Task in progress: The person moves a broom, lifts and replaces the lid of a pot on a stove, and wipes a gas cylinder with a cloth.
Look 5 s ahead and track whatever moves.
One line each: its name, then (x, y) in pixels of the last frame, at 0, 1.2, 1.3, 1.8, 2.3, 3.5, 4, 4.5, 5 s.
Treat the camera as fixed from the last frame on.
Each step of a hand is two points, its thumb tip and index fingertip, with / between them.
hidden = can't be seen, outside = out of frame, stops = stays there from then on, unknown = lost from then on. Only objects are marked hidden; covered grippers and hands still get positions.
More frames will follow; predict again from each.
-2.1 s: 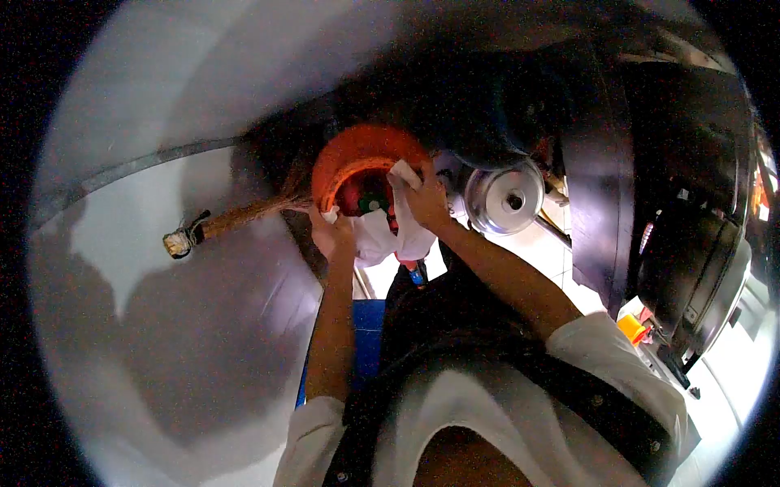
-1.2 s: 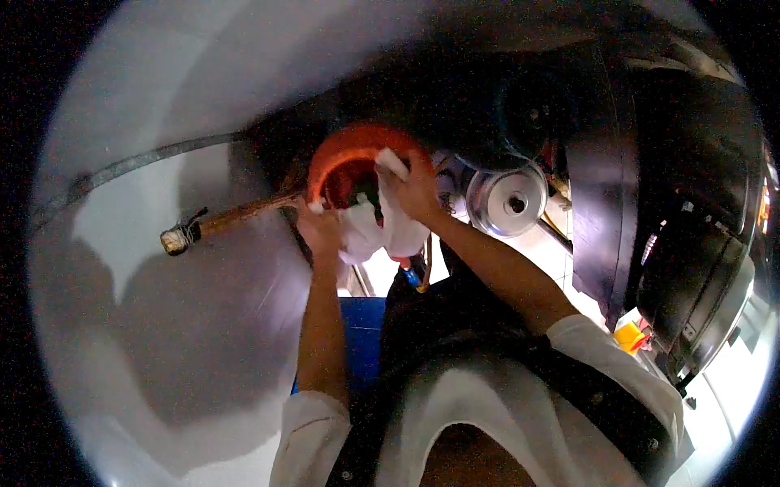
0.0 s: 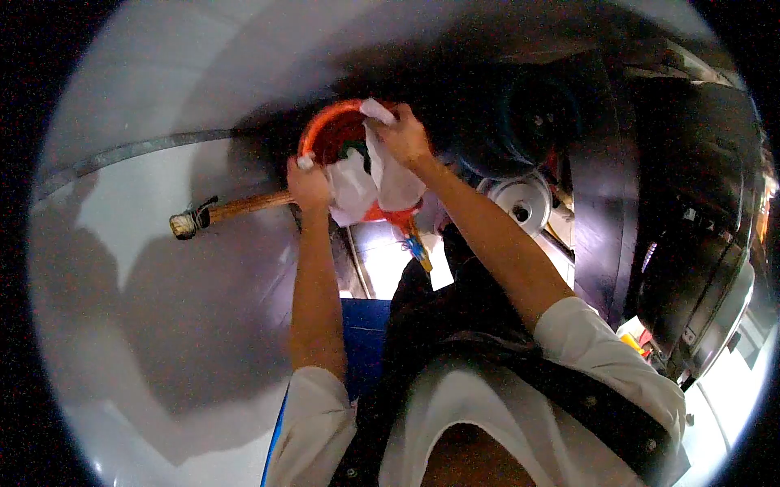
orange gas cylinder: (356, 152) (358, 175) (352, 168) (371, 155) (374, 141) (371, 160) (378, 168) (356, 142) (364, 157)
white cloth: (391, 170) (379, 224) (372, 212) (419, 158) (420, 159) (399, 203) (398, 210) (378, 184) (391, 202)
white cloth: (349, 186) (340, 226) (332, 215) (391, 192) (386, 186) (355, 213) (353, 223) (323, 188) (336, 205)
left hand: (310, 164)/(298, 159) (312, 197)/(302, 178) (302, 185)/(290, 168) (348, 188)/(324, 187) (342, 171)/(320, 164) (324, 189)/(307, 176) (318, 195)/(298, 185) (298, 155)/(290, 154) (306, 166)/(293, 167)
right hand: (371, 126)/(393, 114) (383, 184)/(401, 178) (372, 170)/(392, 165) (376, 129)/(394, 112) (385, 120)/(408, 101) (384, 153)/(409, 140) (386, 162)/(412, 155) (374, 133)/(400, 124) (380, 148)/(407, 132)

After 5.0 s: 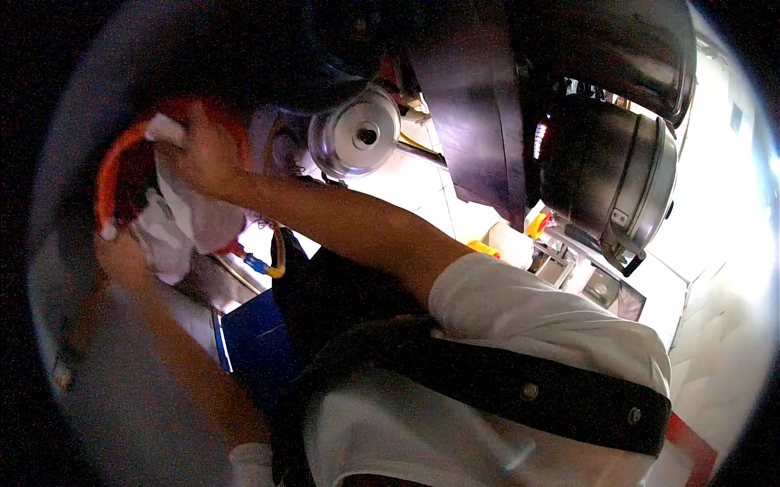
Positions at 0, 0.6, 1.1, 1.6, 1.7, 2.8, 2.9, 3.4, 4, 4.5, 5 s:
orange gas cylinder: (158, 170) (185, 181) (137, 151) (162, 178) (147, 166) (191, 194) (182, 186) (197, 185) (166, 157) (168, 171) (186, 193)
white cloth: (201, 213) (231, 219) (173, 194) (203, 221) (189, 207) (243, 232) (230, 223) (255, 223) (214, 173) (214, 210) (240, 238)
white cloth: (162, 239) (202, 255) (134, 222) (163, 245) (143, 232) (212, 259) (196, 247) (233, 252) (187, 206) (181, 232) (220, 265)
left hand: (113, 218)/(105, 226) (151, 242)/(132, 245) (105, 199)/(94, 204) (119, 220)/(102, 224) (120, 205)/(107, 210) (167, 244)/(150, 242) (152, 233)/(139, 231) (182, 246)/(163, 245) (146, 213)/(137, 215) (140, 215)/(130, 217) (168, 251)/(154, 250)
right hand: (160, 155)/(186, 113) (183, 171)/(207, 133) (142, 143)/(169, 107) (173, 164)/(200, 129) (160, 149)/(189, 114) (218, 180)/(229, 150) (201, 169)/(218, 139) (206, 180)/(228, 142) (175, 123)/(197, 96) (182, 147)/(208, 125) (204, 186)/(217, 154)

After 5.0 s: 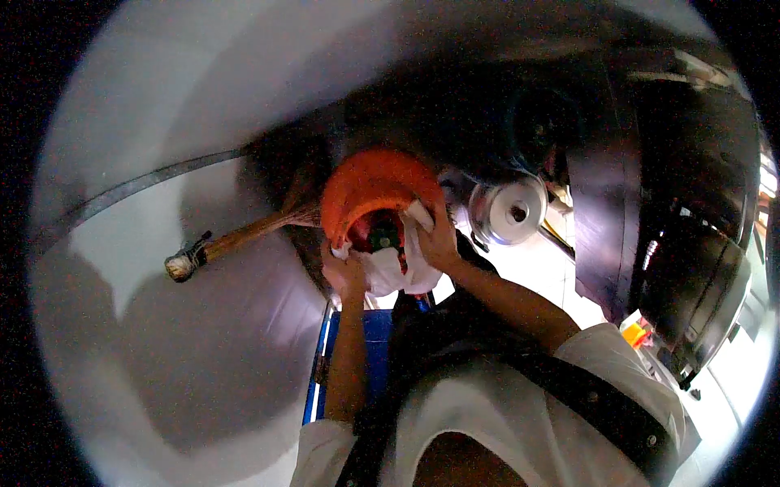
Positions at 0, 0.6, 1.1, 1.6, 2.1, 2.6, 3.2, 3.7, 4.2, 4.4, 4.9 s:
orange gas cylinder: (380, 207) (363, 181) (382, 170) (385, 165) (385, 181) (380, 180) (363, 164) (367, 176) (383, 199) (374, 173) (382, 176)
white cloth: (417, 258) (403, 215) (422, 207) (416, 214) (422, 228) (413, 228) (390, 210) (395, 223) (417, 244) (412, 211) (417, 221)
white cloth: (380, 270) (359, 232) (375, 217) (371, 220) (378, 238) (364, 234) (342, 208) (349, 224) (376, 255) (366, 221) (372, 229)
left hand: (342, 240)/(327, 233) (326, 213)/(315, 211) (337, 205)/(326, 194) (335, 188)/(329, 176) (339, 218)/(329, 207) (330, 205)/(319, 194) (315, 173)/(305, 173) (321, 187)/(307, 179) (342, 229)/(326, 214) (328, 196)/(318, 187) (334, 205)/(326, 191)
right hand: (404, 210)/(419, 191) (381, 167)/(398, 147) (404, 158)/(425, 149) (411, 162)/(431, 150) (417, 177)/(432, 160) (407, 182)/(422, 168) (390, 159)/(413, 149) (394, 170)/(414, 163) (409, 197)/(429, 182) (398, 161)/(418, 151) (408, 171)/(428, 156)

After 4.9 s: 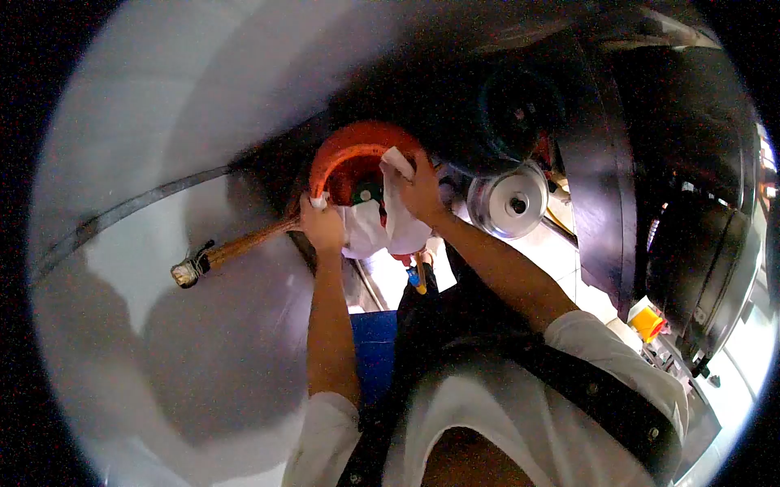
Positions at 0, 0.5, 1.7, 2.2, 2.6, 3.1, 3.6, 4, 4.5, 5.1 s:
orange gas cylinder: (366, 175) (360, 181) (357, 160) (348, 156) (355, 173) (372, 183) (379, 168) (357, 159) (362, 181) (368, 187)
white cloth: (401, 217) (387, 230) (400, 193) (375, 193) (377, 221) (403, 231) (405, 209) (384, 198) (382, 229) (398, 229)
white cloth: (363, 228) (347, 238) (360, 207) (331, 197) (335, 222) (358, 241) (353, 222) (328, 202) (335, 232) (356, 237)
left hand: (325, 207)/(316, 195) (316, 204)/(304, 193) (317, 189)/(310, 182) (298, 172)/(289, 162) (310, 189)/(292, 177) (325, 214)/(310, 207) (315, 197)/(298, 195) (298, 170)/(294, 172) (311, 192)/(295, 184) (323, 208)/(313, 199)
right hand: (388, 168)/(408, 152) (384, 180)/(402, 167) (378, 144)/(400, 125) (370, 142)/(394, 134) (381, 176)/(399, 164) (383, 188)/(398, 175) (386, 156)/(407, 144) (375, 140)/(398, 132) (382, 178)/(404, 167) (388, 183)/(403, 163)

